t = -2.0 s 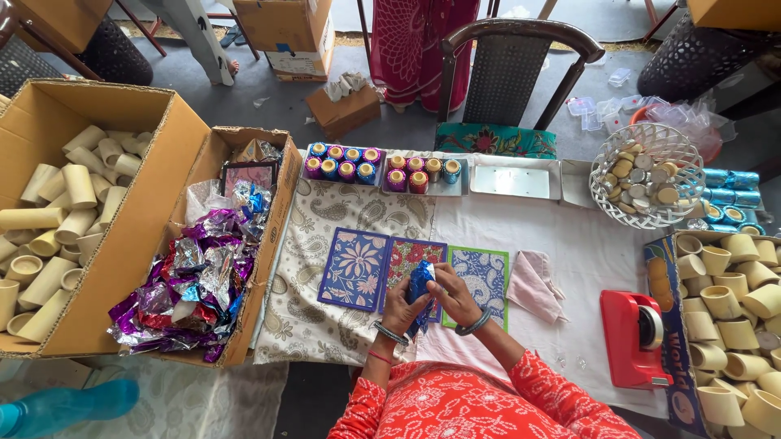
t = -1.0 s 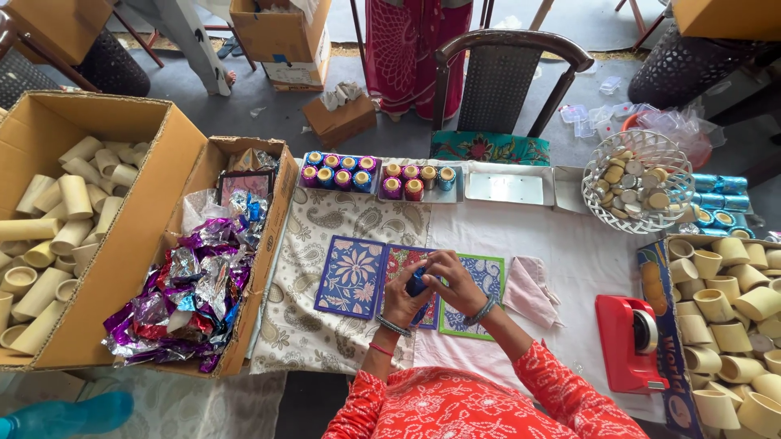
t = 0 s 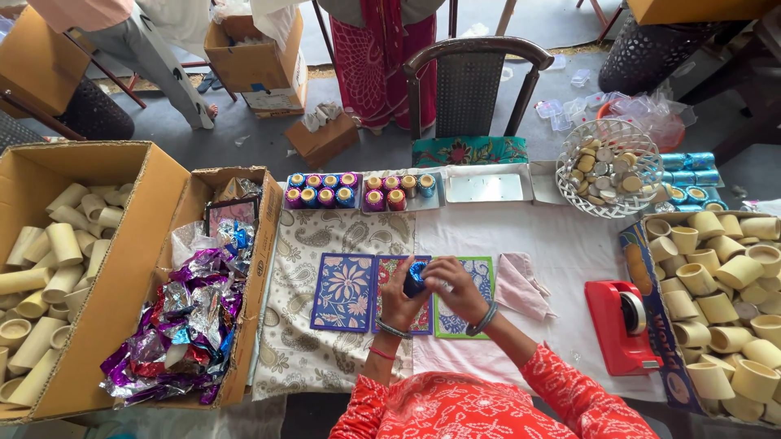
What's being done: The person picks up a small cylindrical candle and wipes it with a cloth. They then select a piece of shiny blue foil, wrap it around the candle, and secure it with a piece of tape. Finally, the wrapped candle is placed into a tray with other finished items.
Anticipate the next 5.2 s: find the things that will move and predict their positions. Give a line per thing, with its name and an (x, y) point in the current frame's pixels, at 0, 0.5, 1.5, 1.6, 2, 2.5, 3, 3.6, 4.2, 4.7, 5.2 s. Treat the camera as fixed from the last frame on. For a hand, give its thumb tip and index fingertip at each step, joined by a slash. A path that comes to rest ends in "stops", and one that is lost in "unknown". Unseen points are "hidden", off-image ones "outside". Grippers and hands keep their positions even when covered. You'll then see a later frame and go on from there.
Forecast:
left hand: (435, 287)/(412, 253) (441, 296)/(427, 261) (389, 261)/(396, 260) (385, 260)/(396, 261) (402, 267)/(409, 269) (396, 265)/(418, 265) (407, 273)/(415, 262) (414, 276)/(415, 262) (405, 271)/(407, 263) (410, 275)/(411, 270) (415, 282)/(412, 272)
right hand: (424, 283)/(423, 277) (428, 272)/(426, 261) (438, 285)/(435, 271) (433, 290)/(430, 277) (418, 293)/(420, 262) (423, 282)/(425, 255) (420, 275)/(421, 249) (419, 281)/(419, 251) (425, 293)/(426, 259) (417, 296)/(416, 284) (423, 282)/(428, 281)

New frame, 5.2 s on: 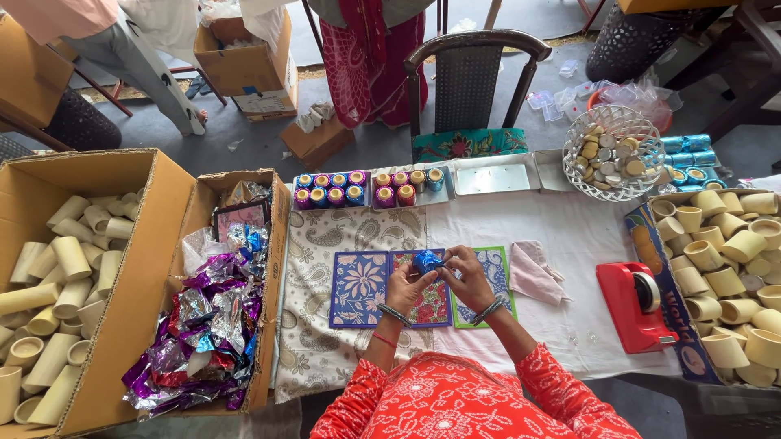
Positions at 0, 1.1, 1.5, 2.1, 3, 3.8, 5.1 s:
blue foil-wrapped candle: (427, 262) (427, 267) (429, 266) (429, 268) (430, 271) (431, 282) (433, 285)
left hand: (431, 272)/(426, 263) (427, 273)/(426, 269) (432, 275)/(430, 269) (437, 277)/(430, 273) (430, 280)/(426, 263) (442, 296)/(421, 267) (439, 301)/(423, 269)
right hand: (439, 271)/(445, 270) (440, 271)/(449, 257) (436, 271)/(442, 247) (442, 266)/(435, 256) (438, 286)/(443, 254) (440, 286)/(439, 265) (450, 279)/(443, 267)

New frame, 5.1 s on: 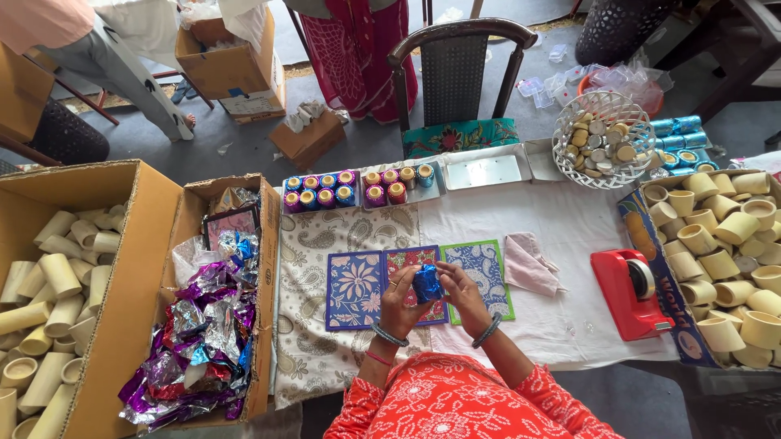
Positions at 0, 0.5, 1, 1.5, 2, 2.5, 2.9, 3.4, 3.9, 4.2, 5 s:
piece of clear tape: hidden hidden hidden hidden hidden hidden hidden hidden (662, 339) (660, 342) (451, 283)
left hand: (434, 299)/(417, 267) (433, 299)/(419, 269) (439, 302)/(423, 269) (443, 305)/(426, 272) (448, 299)/(430, 268) (439, 289)/(433, 276) (440, 289)/(435, 278) (423, 279)/(422, 276) (412, 270)/(414, 273) (418, 273)/(419, 275) (430, 277)/(429, 277)
right hand: (444, 276)/(438, 264) (449, 276)/(440, 266) (443, 277)/(434, 275) (448, 281)/(440, 276) (482, 287)/(476, 280) (669, 334)/(671, 332) (659, 321)/(660, 321) (657, 327)/(659, 327) (666, 341)/(665, 344) (661, 347)/(662, 348) (455, 284)/(456, 283)

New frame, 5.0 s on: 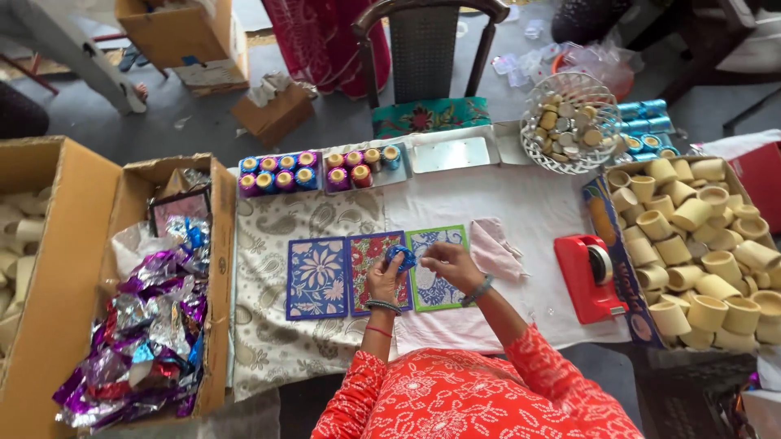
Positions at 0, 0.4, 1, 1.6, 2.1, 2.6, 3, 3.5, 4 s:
blue foil-wrapped candle: (398, 257) (405, 260) (407, 262) (408, 266) (415, 265) (416, 270) (415, 271) (414, 269) (393, 266)
left hand: (399, 254)/(398, 254) (405, 256)/(404, 254) (406, 257)/(407, 258) (400, 261)/(407, 261) (405, 260)/(412, 259) (401, 260)/(411, 263) (404, 262)/(411, 262) (399, 263)/(402, 265) (401, 278)/(384, 248)
right hand: (423, 261)/(424, 261) (413, 256)/(417, 255) (413, 256)/(420, 255) (409, 263)/(427, 248) (440, 250)/(425, 248) (420, 269)/(415, 250) (419, 271)/(415, 255) (439, 246)/(426, 255) (418, 271)/(420, 250)

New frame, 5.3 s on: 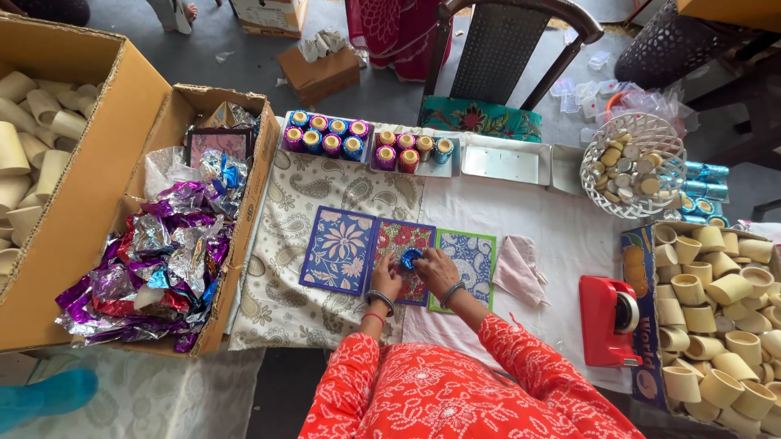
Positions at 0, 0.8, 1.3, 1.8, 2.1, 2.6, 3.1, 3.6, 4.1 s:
left hand: (395, 271)/(393, 249) (404, 273)/(394, 256) (396, 272)/(385, 259) (396, 269)/(392, 257) (403, 257)/(396, 247) (405, 258)/(399, 250) (405, 259)/(399, 254) (402, 255)/(396, 252) (400, 251)/(393, 245)
right hand: (417, 270)/(414, 262) (419, 270)/(415, 262) (418, 269)/(415, 263) (419, 270)/(417, 263) (414, 271)/(413, 266) (412, 260)/(415, 247) (414, 260)/(418, 252) (413, 254)/(417, 249) (426, 253)/(432, 251)

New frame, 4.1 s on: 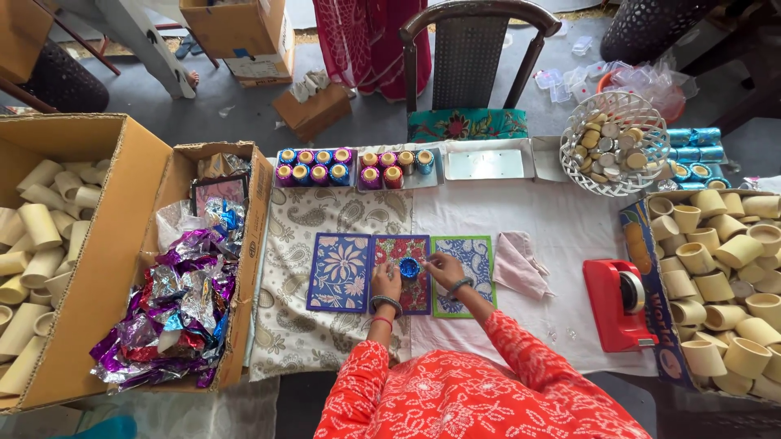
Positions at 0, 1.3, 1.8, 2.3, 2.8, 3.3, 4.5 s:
cream cylindrical candle: hidden hidden hidden hidden (577, 249) (461, 273) (443, 281)
pale pink cloth: (521, 266) (521, 266) (521, 266) (521, 266) (521, 266) (521, 266) (457, 288)
left hand: (397, 265)/(389, 260) (430, 286)/(408, 253) (425, 293)/(392, 268) (395, 291)/(363, 279) (457, 273)/(465, 271) (447, 272)/(456, 269) (436, 275)/(447, 277)
right hand: (422, 262)/(429, 258) (627, 317)/(630, 319) (767, 303)/(772, 303) (756, 265)/(760, 253) (579, 255)/(588, 248) (460, 281)/(466, 269) (451, 296)/(456, 285)

